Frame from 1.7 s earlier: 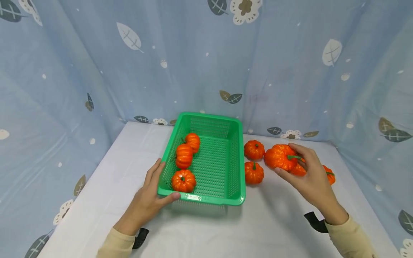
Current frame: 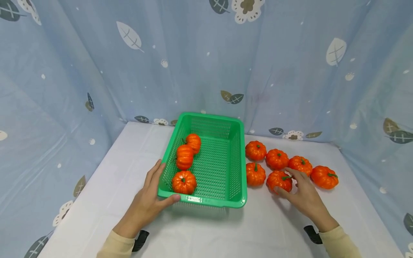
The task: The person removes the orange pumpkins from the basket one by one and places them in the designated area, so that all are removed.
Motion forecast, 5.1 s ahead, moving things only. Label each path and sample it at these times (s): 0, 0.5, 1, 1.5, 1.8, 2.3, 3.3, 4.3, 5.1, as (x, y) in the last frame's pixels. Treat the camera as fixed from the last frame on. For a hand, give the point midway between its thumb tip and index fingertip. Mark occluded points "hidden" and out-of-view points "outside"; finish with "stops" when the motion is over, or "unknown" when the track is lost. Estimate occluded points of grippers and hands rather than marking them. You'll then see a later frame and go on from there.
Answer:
small orange pumpkin: (184, 183) (184, 183) (184, 183) (184, 183) (184, 183) (183, 184) (186, 185) (190, 177) (235, 171)
right hand: (281, 179) (278, 169) (243, 169) (199, 163) (184, 174) (178, 186) (181, 187) (186, 180) (232, 176)

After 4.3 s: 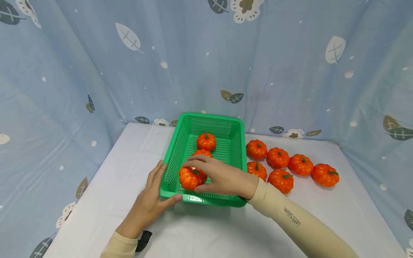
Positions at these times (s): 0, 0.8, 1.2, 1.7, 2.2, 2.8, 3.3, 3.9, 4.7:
small orange pumpkin: (192, 177) (236, 171) (266, 169) (289, 174) (301, 176) (305, 180) (305, 184) stops
right hand: (187, 180) (234, 175) (265, 171) (289, 175) (300, 178) (305, 182) (304, 184) (303, 185) (301, 188)

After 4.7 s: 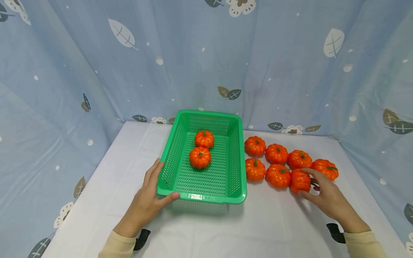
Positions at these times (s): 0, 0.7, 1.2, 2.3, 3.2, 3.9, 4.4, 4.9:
small orange pumpkin: (301, 181) (311, 184) (305, 183) stops
right hand: (300, 184) (309, 187) (303, 183) (282, 167) (216, 153) (193, 142) (191, 156) (193, 162)

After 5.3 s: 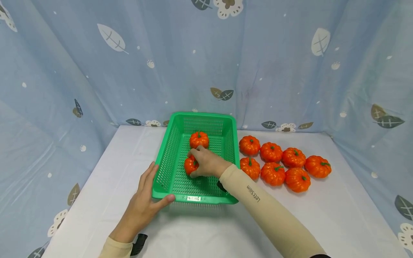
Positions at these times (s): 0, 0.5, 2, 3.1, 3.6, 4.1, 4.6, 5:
small orange pumpkin: (194, 165) (189, 163) (256, 149) (324, 166) (326, 183) (326, 185) stops
right hand: (187, 168) (183, 165) (257, 151) (327, 165) (326, 182) stops

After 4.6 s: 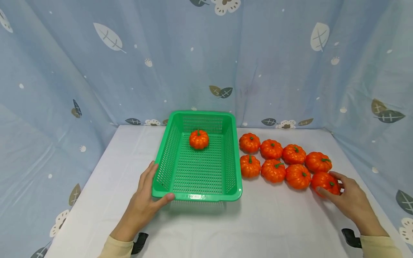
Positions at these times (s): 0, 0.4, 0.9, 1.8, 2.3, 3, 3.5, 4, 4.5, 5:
right hand: (327, 181) (327, 180) (329, 176) (317, 164) (296, 155) (244, 150) (219, 138) (202, 126) (199, 129) (196, 137)

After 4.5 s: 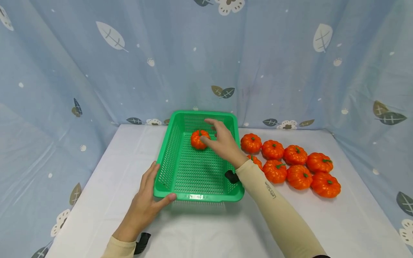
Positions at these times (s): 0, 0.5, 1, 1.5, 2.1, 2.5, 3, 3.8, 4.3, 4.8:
small orange pumpkin: (200, 140) (200, 140) (200, 140) (200, 140) (200, 141) (199, 141) (199, 147) (197, 147) (190, 144) (198, 145)
right hand: (201, 129) (198, 137) (196, 144) (196, 143) (196, 139) (196, 138) (195, 142) (193, 146) (185, 144) (193, 146)

